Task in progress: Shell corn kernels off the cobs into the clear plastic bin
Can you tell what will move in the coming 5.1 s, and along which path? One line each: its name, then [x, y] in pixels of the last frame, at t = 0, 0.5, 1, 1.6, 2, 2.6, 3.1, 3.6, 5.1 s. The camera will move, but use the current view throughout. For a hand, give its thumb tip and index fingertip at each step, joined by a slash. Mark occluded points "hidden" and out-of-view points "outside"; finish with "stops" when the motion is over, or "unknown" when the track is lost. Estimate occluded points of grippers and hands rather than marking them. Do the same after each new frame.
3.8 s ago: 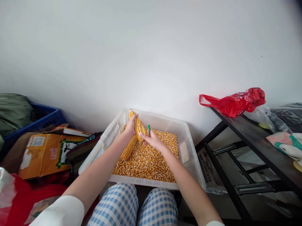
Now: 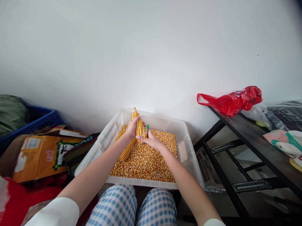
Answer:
partly shelled yellow corn cob: [139, 126] [139, 125] [142, 126] [141, 130] [143, 130] [142, 132] [143, 133] stops
small green shelling tool: [148, 129] [148, 129] [149, 128] [147, 130] [149, 127] [152, 126] stops
right hand: [138, 137]/[142, 126] [139, 136]/[142, 127] [141, 134]/[145, 126] [142, 135]/[143, 130] [143, 133]/[145, 130] [145, 131]/[145, 127] [146, 131]/[147, 127] [147, 128]/[146, 126] [143, 132]/[147, 126]

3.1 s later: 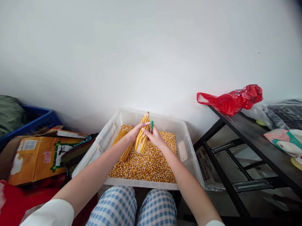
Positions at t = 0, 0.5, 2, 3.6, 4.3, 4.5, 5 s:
partly shelled yellow corn cob: [143, 133] [142, 131] [143, 133] hidden [141, 140] stops
right hand: [145, 131]/[146, 127] [147, 128]/[145, 126] [142, 133]/[146, 126] [145, 132]/[146, 126] [147, 131]/[146, 126] [147, 129]/[145, 126] [151, 125]/[145, 124]

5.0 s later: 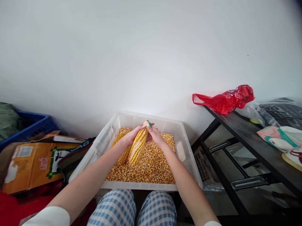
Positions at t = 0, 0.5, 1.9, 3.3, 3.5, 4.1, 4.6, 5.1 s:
left hand: [146, 126]/[155, 125] [147, 126]/[155, 126] [144, 121]/[146, 123] [143, 122]/[148, 120] stops

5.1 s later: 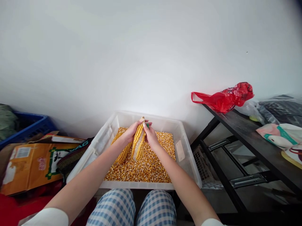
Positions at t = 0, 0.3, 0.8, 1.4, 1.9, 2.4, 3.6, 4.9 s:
partly shelled yellow corn cob: [139, 139] [138, 137] [132, 130] [132, 128] [133, 130] [135, 131] [138, 133] [149, 133]
small green shelling tool: [148, 126] [145, 126] [143, 131] [133, 150] [133, 150] [133, 150] [133, 150] hidden
left hand: [142, 121]/[147, 120] [140, 119]/[144, 119] [123, 115]/[124, 117] [128, 115]/[128, 117] [131, 116]/[131, 116] [134, 117]/[134, 118] [140, 120]/[142, 117] [148, 150]/[146, 140]
right hand: [145, 125]/[143, 127] [144, 130]/[145, 128] [145, 128]/[141, 133] [139, 134]/[137, 130] [141, 131]/[136, 134] [138, 133]/[137, 134] [142, 128]/[137, 129] [149, 132]/[152, 130]

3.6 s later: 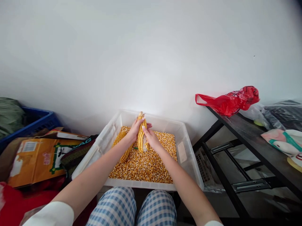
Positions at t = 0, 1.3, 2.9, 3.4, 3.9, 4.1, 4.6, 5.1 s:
partly shelled yellow corn cob: [142, 132] [151, 133] [152, 136] [152, 139] [152, 138] [152, 136] [153, 137] [155, 133]
left hand: [145, 119]/[146, 117] [151, 150]/[148, 140] unknown
right hand: [146, 128]/[140, 128] [153, 132]/[154, 130] [155, 133]/[157, 132] [157, 133]/[155, 135] [155, 133]/[156, 133] [157, 133]/[155, 137] [158, 132]/[155, 137] [162, 127]/[158, 128]

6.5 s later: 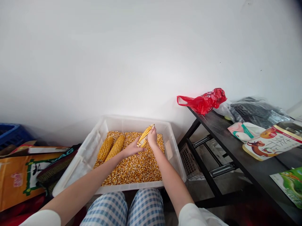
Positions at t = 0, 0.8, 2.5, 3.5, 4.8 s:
partly shelled yellow corn cob: [146, 136] [152, 136] [146, 133] stops

